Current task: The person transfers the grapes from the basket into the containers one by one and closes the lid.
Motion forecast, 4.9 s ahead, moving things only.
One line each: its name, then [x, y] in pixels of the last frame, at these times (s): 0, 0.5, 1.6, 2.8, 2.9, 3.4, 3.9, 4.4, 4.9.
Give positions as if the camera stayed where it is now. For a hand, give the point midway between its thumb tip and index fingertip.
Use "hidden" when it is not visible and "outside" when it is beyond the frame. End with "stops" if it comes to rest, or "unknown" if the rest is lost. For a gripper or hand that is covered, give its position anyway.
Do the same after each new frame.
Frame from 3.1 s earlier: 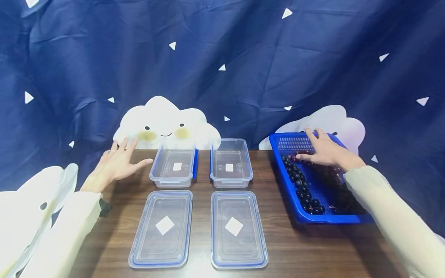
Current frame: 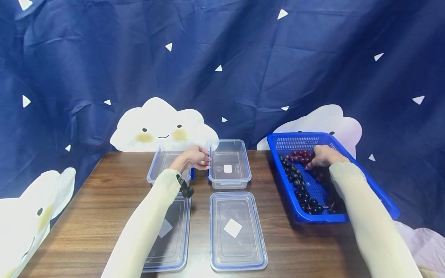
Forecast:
bunch of red grapes: [306, 159] [306, 159] [304, 160] [310, 154] [310, 153] [308, 141] [305, 131] [300, 129] [277, 125]
right hand: [315, 162] [314, 163] [312, 162] [316, 149] [317, 148] [319, 138] [317, 128] [310, 125] [286, 120]

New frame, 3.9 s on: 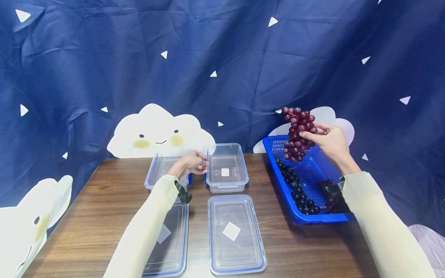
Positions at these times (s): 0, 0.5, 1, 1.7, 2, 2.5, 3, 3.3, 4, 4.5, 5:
bunch of red grapes: [298, 133] [293, 131] [271, 127] [237, 137] [229, 144] [221, 160] [221, 165] stops
right hand: [310, 130] [303, 127] [279, 122] [245, 134] [237, 141] [233, 152] [229, 158] [227, 160] [226, 159] [225, 156] [231, 150]

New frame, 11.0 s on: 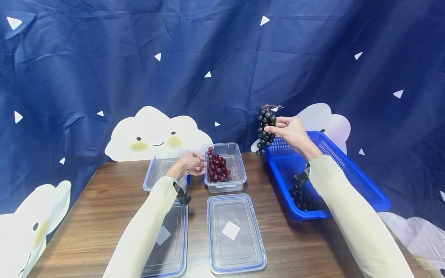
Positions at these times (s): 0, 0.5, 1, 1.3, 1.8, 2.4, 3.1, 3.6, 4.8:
bunch of black grapes: [266, 128] [249, 139] [238, 150] [235, 159] [232, 165] stops
left hand: [209, 163] [210, 163] [210, 163] [210, 163] [210, 162] [210, 163] [209, 159] [178, 151] [154, 162]
right hand: [273, 124] [254, 134] [243, 145] [237, 155] [236, 157] [239, 159] [241, 150] [264, 134] [294, 184]

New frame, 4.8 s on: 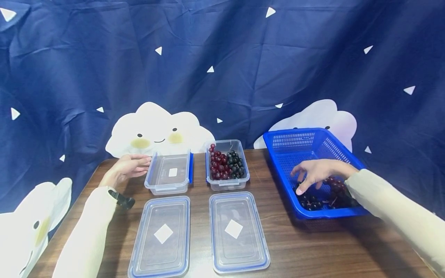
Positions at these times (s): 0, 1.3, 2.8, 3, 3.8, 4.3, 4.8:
bunch of black grapes: [309, 200] [305, 193] [302, 184] [301, 181] [298, 149] [293, 140] [276, 133]
right hand: [298, 183] [301, 190] [296, 176] [297, 175] [303, 143] [297, 134] [280, 126]

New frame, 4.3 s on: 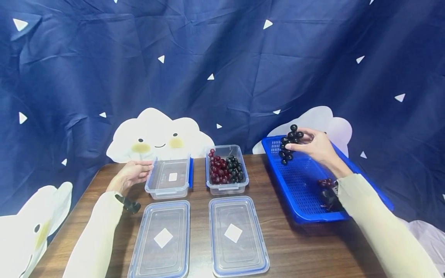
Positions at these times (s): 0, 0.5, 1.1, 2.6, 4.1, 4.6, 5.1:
bunch of black grapes: [291, 144] [274, 137] [240, 136] [168, 167] [162, 178] stops
right hand: [294, 138] [278, 131] [244, 130] [169, 161] [164, 175] [168, 164] [178, 140]

